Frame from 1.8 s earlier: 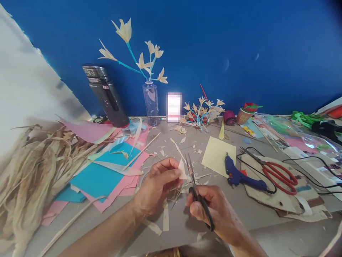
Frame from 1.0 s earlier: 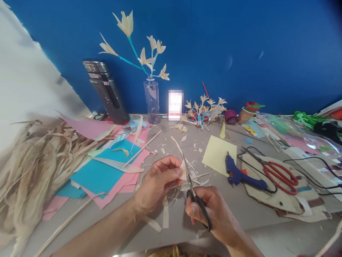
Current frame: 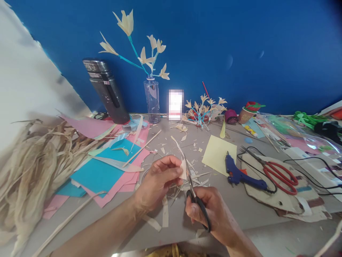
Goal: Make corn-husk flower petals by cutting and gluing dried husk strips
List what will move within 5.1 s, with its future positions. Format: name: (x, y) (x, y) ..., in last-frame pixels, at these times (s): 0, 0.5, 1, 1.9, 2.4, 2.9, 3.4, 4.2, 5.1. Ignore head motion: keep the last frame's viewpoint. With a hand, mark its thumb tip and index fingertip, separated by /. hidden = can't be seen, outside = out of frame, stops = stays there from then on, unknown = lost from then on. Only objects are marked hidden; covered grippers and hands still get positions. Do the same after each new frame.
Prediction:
black-handled scissors: (192, 191) (192, 191) (193, 191) (197, 195) (204, 196) (203, 199) (203, 200) (203, 200) (206, 202)
small corn-husk petal: (183, 171) (183, 171) (184, 171) (182, 168) (183, 170) (182, 176) (183, 178) (185, 176) (186, 177)
left hand: (185, 171)/(180, 170) (185, 169)/(180, 168) (186, 170)/(181, 168) (182, 169)/(177, 170) (182, 171)/(176, 173) (184, 177)/(176, 178) (184, 179)/(178, 178) (186, 173)/(180, 175) (186, 171)/(181, 175)
right hand: (185, 207)/(192, 217) (181, 206)/(196, 215) (183, 205)/(195, 216) (188, 207)/(201, 220) (204, 216)/(207, 224) (204, 225)/(212, 230) (202, 226)/(212, 232) (203, 222)/(214, 231) (204, 223)/(217, 232)

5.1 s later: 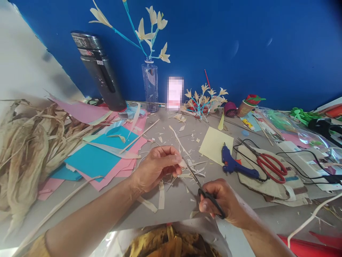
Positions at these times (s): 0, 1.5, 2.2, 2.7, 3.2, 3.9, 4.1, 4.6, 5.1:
black-handled scissors: (200, 187) (213, 165) (213, 164) (215, 166) (213, 166) (213, 164) (210, 162) (191, 180) (190, 179)
small corn-husk petal: (183, 163) (185, 161) (192, 178) (193, 183) (191, 184) (186, 161) (184, 158) (181, 157) (181, 157)
left hand: (184, 158)/(178, 162) (186, 159)/(181, 158) (194, 178)/(186, 180) (194, 184)/(185, 184) (193, 182)/(184, 185) (189, 164)/(187, 169) (189, 164)/(185, 168) (186, 163)/(178, 167) (186, 163)/(177, 167)
right hand: (199, 205)/(209, 214) (196, 180)/(196, 177) (196, 179)/(197, 175) (197, 184)/(197, 177) (192, 182)/(196, 178) (191, 167)/(195, 164) (188, 165)/(193, 164) (187, 195)/(184, 204) (185, 192)/(191, 208)

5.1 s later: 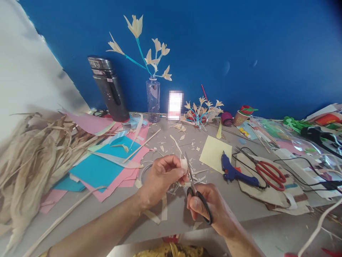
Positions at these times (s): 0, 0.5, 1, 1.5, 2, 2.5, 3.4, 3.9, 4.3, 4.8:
black-handled scissors: (193, 186) (196, 186) (201, 195) (201, 197) (201, 197) (201, 198) (202, 198) (212, 171) (210, 172) (199, 180)
small corn-husk petal: (184, 165) (183, 165) (185, 172) (187, 177) (187, 177) (186, 178) (187, 176) (191, 177) (190, 171) (186, 167)
left hand: (189, 171)/(180, 174) (187, 171)/(180, 172) (186, 172)/(179, 173) (188, 177)/(181, 165) (186, 178)/(181, 166) (185, 178)/(181, 166) (187, 174)/(182, 174) (194, 180)/(189, 178) (194, 176)/(189, 176) (188, 168)/(183, 171)
right hand: (189, 199)/(195, 216) (192, 197)/(197, 216) (207, 215)/(204, 226) (205, 220)/(209, 232) (203, 221)/(206, 231) (202, 221)/(209, 230) (199, 224)/(215, 225) (191, 181)/(195, 180) (189, 178)/(195, 176) (192, 192)/(193, 201)

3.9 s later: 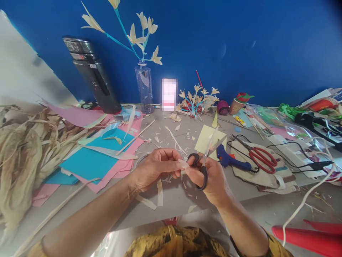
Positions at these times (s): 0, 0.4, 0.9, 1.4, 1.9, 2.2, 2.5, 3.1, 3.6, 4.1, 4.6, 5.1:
black-handled scissors: (204, 158) (203, 159) (192, 168) (192, 179) (193, 179) (192, 179) (192, 178) (192, 178) stops
small corn-husk petal: (184, 165) (183, 160) (178, 156) (178, 159) (179, 160) (179, 159) (179, 160) (180, 161) (180, 163) stops
left hand: (186, 168)/(182, 166) (186, 164)/(182, 165) (181, 157)/(175, 160) (180, 159)/(176, 162) (179, 161)/(176, 163) (181, 161)/(177, 162) (181, 160)/(176, 161) (184, 161)/(178, 162) (185, 164)/(178, 166) (183, 163)/(177, 165) (184, 167)/(176, 168) (184, 168)/(176, 168)
right hand: (183, 169)/(189, 168) (181, 167)/(188, 164) (184, 179)/(186, 188) (192, 196)/(195, 205) (192, 196)/(198, 207) (191, 195)/(198, 206) (190, 195)/(198, 205) (188, 196)/(197, 204) (189, 200)/(197, 207) stops

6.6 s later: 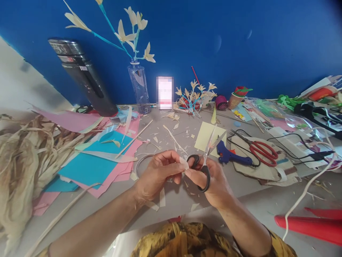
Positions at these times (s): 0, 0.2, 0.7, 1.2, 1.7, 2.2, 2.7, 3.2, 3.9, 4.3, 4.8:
black-handled scissors: (205, 158) (204, 157) (195, 179) (195, 178) (196, 179) (195, 178) (196, 179) (195, 179) (205, 159) (205, 155) (211, 163)
small corn-husk petal: (184, 163) (184, 164) (182, 166) (183, 168) (184, 168) (184, 167) (184, 167) (184, 168) (185, 164) (184, 165) (189, 176)
left hand: (188, 166)/(181, 167) (187, 164)/(182, 166) (184, 163)/(177, 166) (184, 165)/(177, 168) (185, 165)/(178, 168) (185, 164)/(177, 168) (184, 164)/(178, 168) (185, 165)/(178, 168) (185, 162)/(179, 164) (178, 156)/(178, 165) (185, 170)/(176, 177)
right hand: (184, 171)/(188, 170) (183, 170)/(189, 169) (199, 194)/(199, 205) (198, 195)/(204, 204) (193, 196)/(204, 201) (192, 195)/(205, 200) (193, 195)/(206, 200) (193, 197)/(205, 202) (192, 173)/(195, 179) (188, 171)/(190, 168) (193, 182)/(195, 176)

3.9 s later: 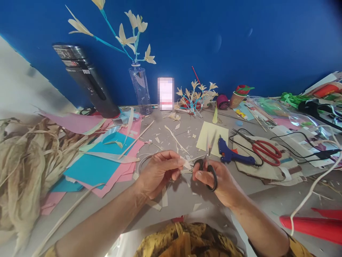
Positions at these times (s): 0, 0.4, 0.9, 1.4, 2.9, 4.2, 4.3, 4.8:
black-handled scissors: (206, 158) (206, 155) (213, 162) (210, 161) (195, 172) (207, 164) (204, 167) (199, 171)
small corn-husk petal: (186, 164) (186, 165) (190, 176) (188, 167) (194, 173) (175, 119) (175, 122) hidden
left hand: (186, 162)/(180, 164) (179, 156)/(180, 165) (186, 170)/(178, 176) (195, 173)/(188, 173) (199, 178)/(192, 179) (173, 122)/(173, 124) (174, 124)/(174, 126) (175, 126)/(177, 129)
right hand: (194, 173)/(197, 178) (189, 170)/(192, 168) (194, 182)/(197, 176) (189, 175)/(195, 172) (193, 194)/(195, 186) (208, 181)/(208, 180) (207, 182)/(209, 183) (205, 185)/(206, 186)

